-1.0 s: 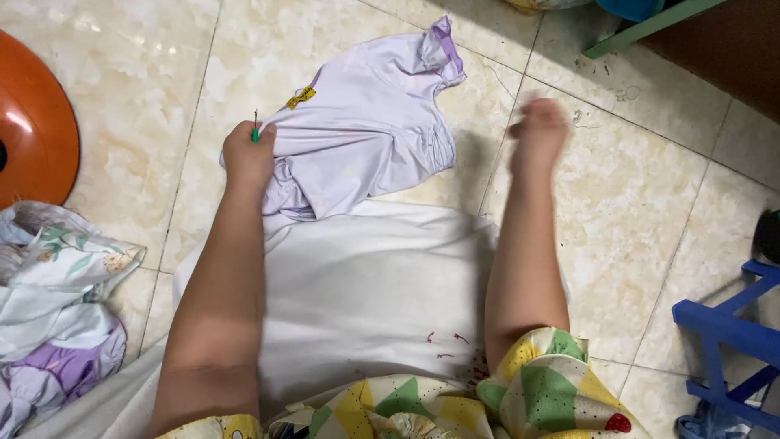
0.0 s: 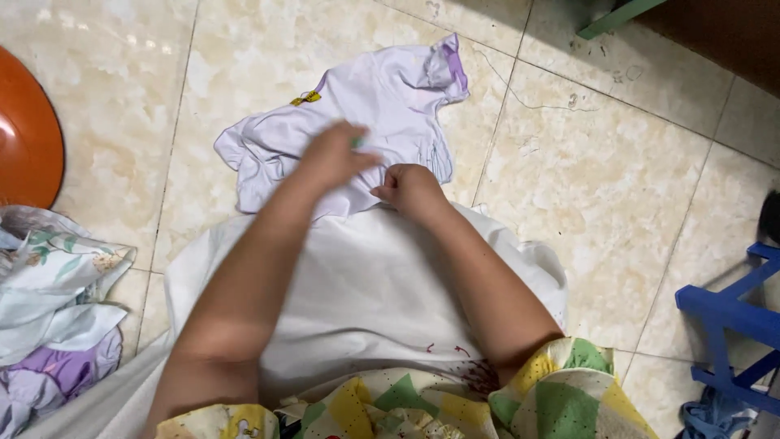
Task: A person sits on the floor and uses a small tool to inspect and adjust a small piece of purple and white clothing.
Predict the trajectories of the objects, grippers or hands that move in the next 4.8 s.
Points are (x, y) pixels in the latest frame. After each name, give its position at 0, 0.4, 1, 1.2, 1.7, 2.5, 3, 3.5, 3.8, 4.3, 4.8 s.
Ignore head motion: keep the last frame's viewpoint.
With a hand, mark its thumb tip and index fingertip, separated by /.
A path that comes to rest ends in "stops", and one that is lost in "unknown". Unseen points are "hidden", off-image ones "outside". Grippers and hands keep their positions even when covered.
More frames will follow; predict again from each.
light purple child's garment: (360, 122) (352, 127) (349, 148) (353, 149) (358, 155) (387, 165) (404, 158) (377, 183) (365, 177) (398, 145) (361, 25)
small green-handled tool: (356, 143) (335, 145) (301, 127) (279, 128) (308, 148) (344, 144) (368, 142) (339, 184) (311, 165) (251, 125) hidden
left hand: (364, 151)/(358, 140) (355, 153)/(355, 153) (322, 124)/(328, 133) (307, 119)/(315, 130) (323, 138)/(321, 152) (362, 42)/(355, 45) (393, 162)/(396, 157) (353, 199)/(352, 190) (316, 214)/(313, 210) (272, 138)/(279, 112) (131, 27)/outside
right hand: (382, 194)/(390, 198) (400, 199)/(409, 198) (389, 170)/(389, 173) (395, 166)/(395, 169) (408, 158)/(408, 163) (475, 153)/(479, 154) (439, 170)/(443, 129) (423, 195)/(423, 171) (442, 198)/(439, 187) (528, 115)/(542, 111) (589, 69)/(594, 47)

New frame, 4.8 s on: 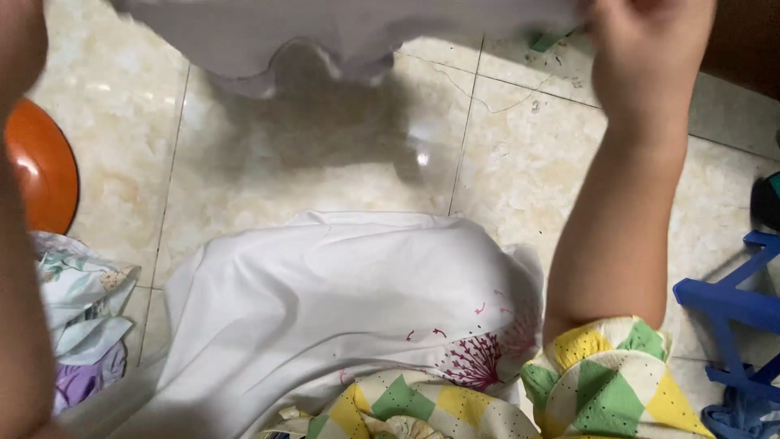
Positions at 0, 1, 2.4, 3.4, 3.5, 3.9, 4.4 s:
light purple child's garment: (323, 30) (326, 137) (318, 138) (349, 175) (347, 175) (344, 182) (349, 187)
small green-handled tool: hidden hidden (295, 214) (303, 205) (263, 194) (125, 170) (250, 184)
left hand: (106, 45)/(115, 14) (266, 165)/(271, 139) (314, 225)/(325, 211) (336, 192)/(337, 201) (302, 178)/(304, 187) (98, 126)/(119, 133) (290, 171)/(292, 144)
right hand: (558, 61)/(559, 38) (444, 141)/(468, 115) (382, 180)/(370, 152) (408, 179)/(390, 156) (415, 174)/(394, 150) (423, 181)/(400, 159) (412, 201)/(388, 195)

